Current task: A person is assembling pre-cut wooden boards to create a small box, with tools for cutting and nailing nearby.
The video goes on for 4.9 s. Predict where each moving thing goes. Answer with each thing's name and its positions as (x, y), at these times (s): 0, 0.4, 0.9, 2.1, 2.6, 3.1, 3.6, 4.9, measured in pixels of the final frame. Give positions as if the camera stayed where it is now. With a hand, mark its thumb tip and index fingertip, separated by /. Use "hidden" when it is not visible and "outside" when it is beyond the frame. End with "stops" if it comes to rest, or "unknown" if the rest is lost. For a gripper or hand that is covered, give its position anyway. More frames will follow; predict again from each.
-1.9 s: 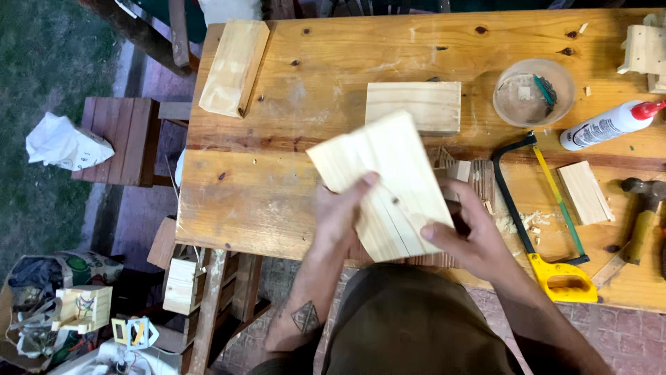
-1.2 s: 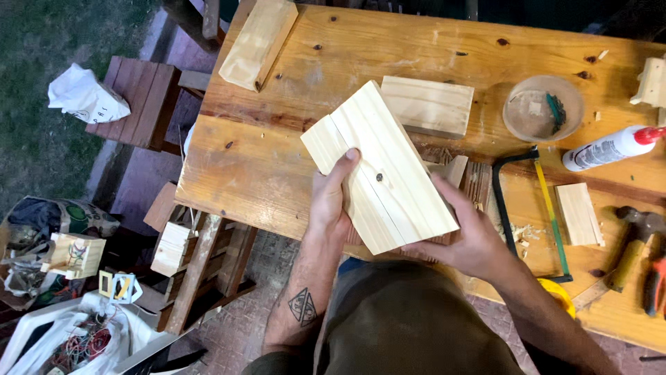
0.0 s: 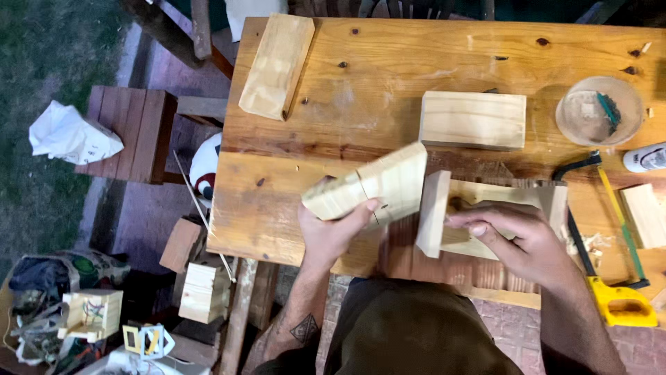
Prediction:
narrow pine board with small dark knot: (395, 184) (370, 173) (364, 160) (340, 169) (323, 165) (351, 186) (367, 202) (325, 188)
narrow plain pine board: (339, 200) (325, 181) (323, 167) (309, 181) (299, 182) (320, 195) (337, 205) (294, 198)
wide pine board with large knot and nail holes: (489, 214) (489, 214) (489, 214) (489, 214) (489, 214) (489, 214) (475, 217) (318, 168)
small rectangular pine piece: (433, 214) (433, 214) (434, 208) (423, 122) (368, 112) stops
left hand: (376, 202)/(363, 200) (350, 174)/(345, 157) (342, 155)/(337, 144) (336, 174)/(324, 167) (325, 169)/(315, 166) (339, 178)/(338, 170) (358, 193)/(356, 183) (321, 206)/(316, 190)
right hand: (473, 227)/(453, 224) (440, 205)/(467, 174) (429, 226)/(446, 199) (430, 119)/(448, 103) (375, 113)/(391, 99) (455, 198)/(460, 161) (470, 267)/(455, 192) (341, 166)/(332, 147)

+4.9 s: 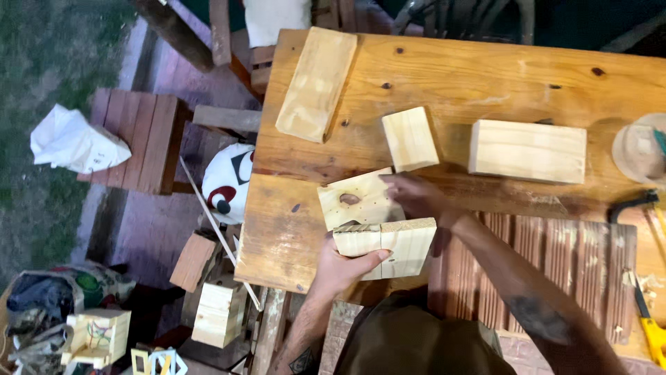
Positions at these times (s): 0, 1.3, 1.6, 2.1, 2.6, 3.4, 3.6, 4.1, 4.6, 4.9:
narrow pine board with small dark knot: (407, 248) (550, 148) (563, 152) stops
narrow plain pine board: (358, 248) (529, 283) (546, 286) (513, 268) (514, 258) stops
ridged reddish-brown brick: (531, 276) (531, 276) (531, 276) (531, 276) (535, 271) (537, 268) (533, 271) (464, 263) (472, 250) (491, 244)
left hand: (388, 257)/(382, 240) (575, 293)/(558, 272) (594, 321)/(581, 272) (573, 297)/(568, 260) (475, 245)/(476, 233) (431, 273)/(426, 262) (437, 261)/(432, 256) (390, 255)/(385, 249) (402, 256)/(379, 247) (427, 248)/(409, 239)
right hand: (389, 200)/(380, 180) (565, 152)/(584, 145) (652, 213)/(644, 200) (656, 324)/(655, 318) (634, 287)/(642, 276) (637, 284)/(635, 263) (616, 305)/(615, 269) (563, 291)/(574, 279) (596, 275)/(587, 259) (602, 272)/(599, 256)

